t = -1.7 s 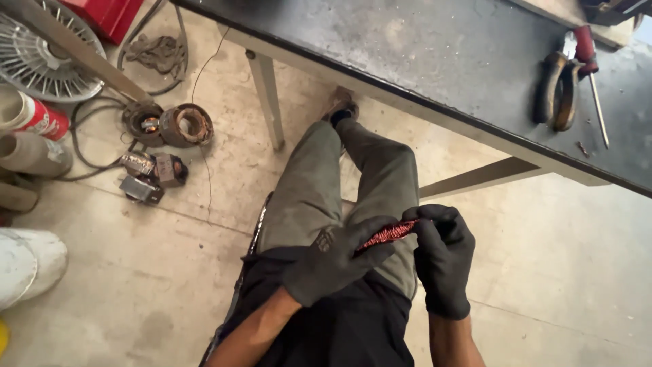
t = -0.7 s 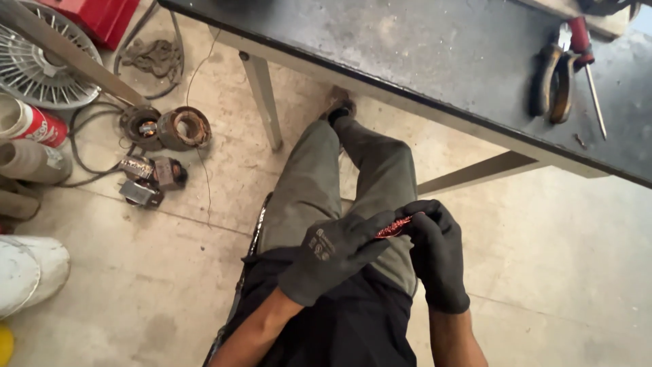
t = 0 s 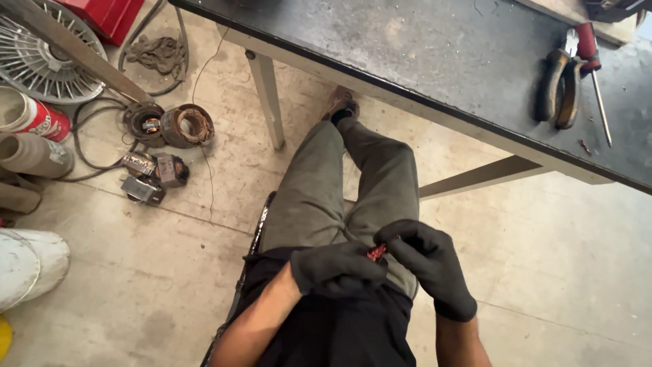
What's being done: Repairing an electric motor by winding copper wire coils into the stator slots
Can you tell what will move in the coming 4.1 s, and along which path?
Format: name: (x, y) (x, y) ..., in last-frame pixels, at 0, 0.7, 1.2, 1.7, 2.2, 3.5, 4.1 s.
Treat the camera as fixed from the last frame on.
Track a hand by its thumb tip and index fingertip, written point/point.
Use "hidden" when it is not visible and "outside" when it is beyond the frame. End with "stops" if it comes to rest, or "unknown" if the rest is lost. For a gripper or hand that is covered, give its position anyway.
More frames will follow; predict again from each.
spindle-shaped copper wire bundle: (376, 253) (376, 244) (368, 232) (356, 225) (363, 233) (377, 247) (378, 258)
left hand: (386, 273)/(379, 282) (394, 243)/(377, 252) (379, 236)/(368, 235) (381, 230)/(370, 250) (378, 240)/(384, 220) (349, 227)/(366, 218) (362, 232)/(365, 218)
right hand: (390, 237)/(383, 235) (389, 221)/(385, 224) (384, 214)/(379, 208) (390, 233)/(384, 217) (379, 268)/(364, 274) (401, 261)/(386, 257) (396, 259)/(409, 306)

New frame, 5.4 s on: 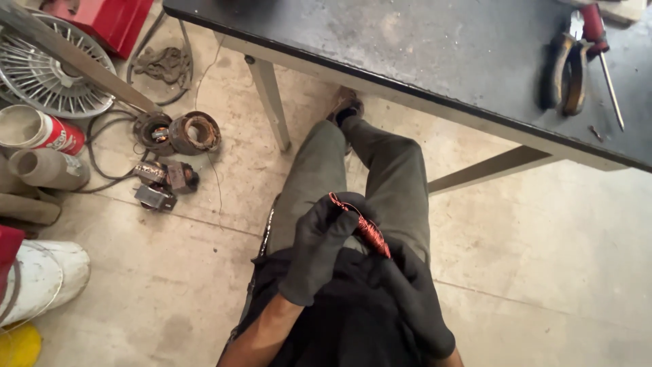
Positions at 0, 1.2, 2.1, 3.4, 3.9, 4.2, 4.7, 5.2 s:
spindle-shaped copper wire bundle: (369, 231) (368, 223) (371, 193) outside stops
long thin copper wire strand: (198, 90) (198, 90) (198, 90) (198, 90) (198, 90) (198, 90) outside outside
left hand: (358, 213)/(366, 204) (367, 219)/(372, 198) (352, 218)/(356, 197) outside outside outside outside outside
right hand: (387, 257)/(373, 236) (373, 253)/(384, 259) (416, 227)/(419, 205) outside outside outside outside outside

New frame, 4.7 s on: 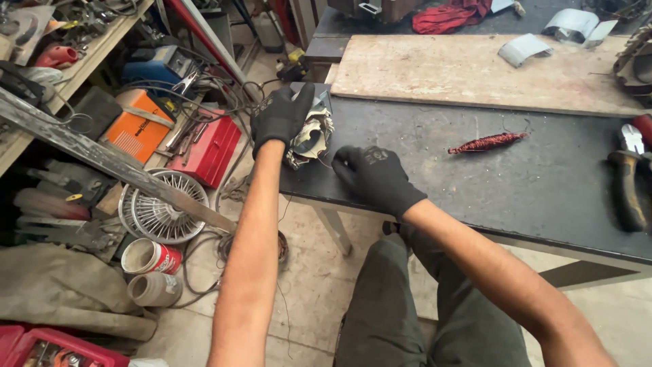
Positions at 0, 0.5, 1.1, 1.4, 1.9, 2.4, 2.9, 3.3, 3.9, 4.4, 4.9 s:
square motor stator with cream insulation: (309, 131) (309, 130) (307, 128) (306, 130) (306, 128) (306, 127) (299, 129) stops
long thin copper wire strand: (328, 165) (326, 162) (317, 158) (319, 168) (320, 169) (321, 170) (291, 212) (283, 213) stops
left hand: (310, 84)/(296, 101) (306, 76)/(297, 102) (299, 73)/(298, 92) (298, 77)/(300, 100) (281, 92)/(285, 105) (266, 101)/(265, 106) (283, 120)/(273, 108) (258, 130)/(260, 132) (265, 134)/(264, 131) (264, 144)/(266, 136) (264, 151)/(267, 135)
right hand: (335, 160)/(342, 150) (326, 141)/(337, 127) (322, 148)/(328, 133) (320, 133)/(323, 125) (320, 126)/(320, 125) (319, 136)/(319, 133) (309, 163)/(314, 156) (310, 156)/(313, 148) (316, 144)/(323, 131) (308, 127)/(321, 129) (289, 131)/(293, 139)

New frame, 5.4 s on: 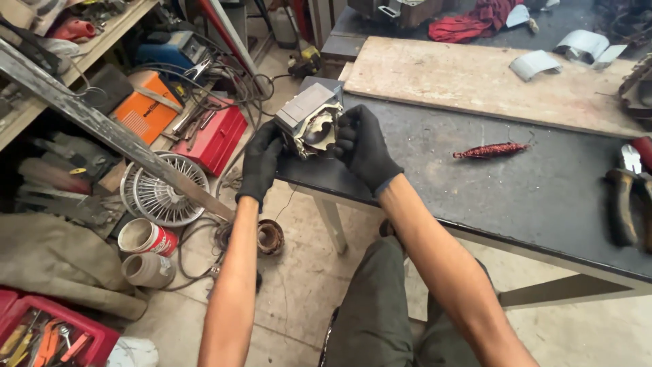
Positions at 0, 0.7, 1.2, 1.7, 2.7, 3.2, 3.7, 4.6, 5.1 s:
long thin copper wire strand: (288, 199) (356, 146) (337, 135) (323, 136) (423, 195) (420, 220) (347, 150) (280, 260) (284, 258)
left hand: (280, 137)/(280, 119) (283, 140)/(284, 120) (278, 141)/(274, 111) (287, 141)/(273, 99) (282, 148)/(285, 142) (288, 153)/(288, 137) (281, 153)/(287, 148) (279, 140)/(273, 105) (285, 139)/(278, 99)
right hand: (342, 111)/(349, 124) (367, 122)/(368, 123) (343, 129)/(347, 133) (325, 134)/(326, 126) (523, 247)/(506, 250) (526, 302)/(508, 303) (403, 189)/(401, 178) (335, 115)/(334, 108) (335, 115)/(334, 105)

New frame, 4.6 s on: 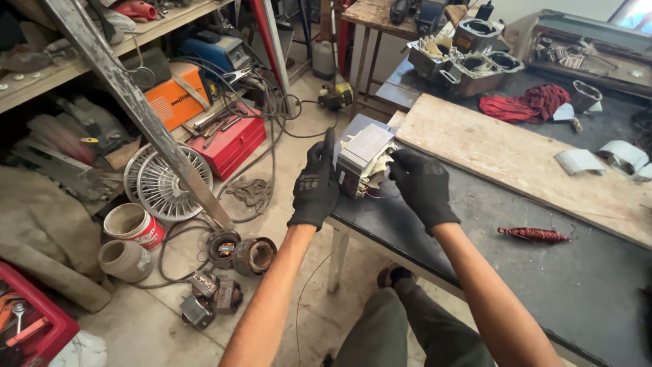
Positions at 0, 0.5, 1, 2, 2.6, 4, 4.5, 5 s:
long thin copper wire strand: (300, 296) (302, 294) (304, 290) (448, 187) (399, 178) (420, 166) (402, 171) (383, 194)
left hand: (330, 172)/(333, 137) (334, 172)/(340, 133) (333, 165)/(327, 131) (330, 172)/(338, 155) (329, 169)/(333, 142) (331, 173)/(339, 155) (325, 169)/(334, 146) (328, 172)/(338, 154)
right hand: (392, 163)/(392, 155) (389, 162)/(389, 152) (395, 159)/(393, 153) (539, 222)/(527, 207) (411, 170)/(409, 167) (444, 176)/(443, 158) (414, 162)/(415, 162) (383, 167)/(384, 160)

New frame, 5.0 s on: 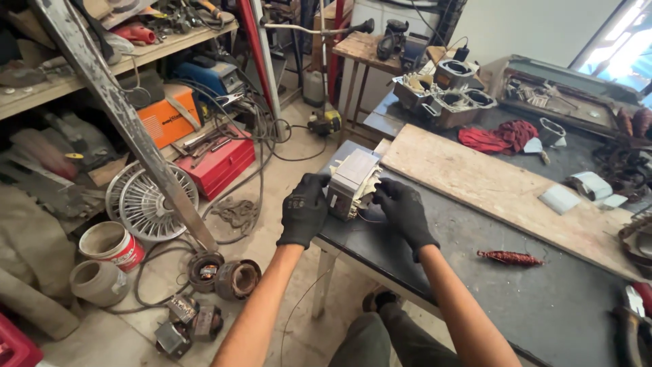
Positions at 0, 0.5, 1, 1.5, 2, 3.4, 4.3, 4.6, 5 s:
long thin copper wire strand: (371, 218) (426, 191) (392, 189) (365, 225) (425, 201) (426, 196) (396, 203) (379, 191) (369, 220)
left hand: (318, 194)/(329, 178) (321, 196)/(329, 186) (317, 193)/(327, 182) (318, 193)/(329, 161) (321, 193)/(329, 184) (320, 199)/(328, 189) (319, 193)/(328, 180) (315, 194)/(319, 161) (315, 193)/(327, 168)
right hand: (371, 192)/(372, 186) (473, 198)/(469, 185) (406, 188)/(401, 184) (367, 195)/(372, 180) (476, 205)/(477, 202) (477, 200)/(471, 197) (408, 202)/(410, 194) (381, 191)/(386, 191) (369, 186)/(372, 176)

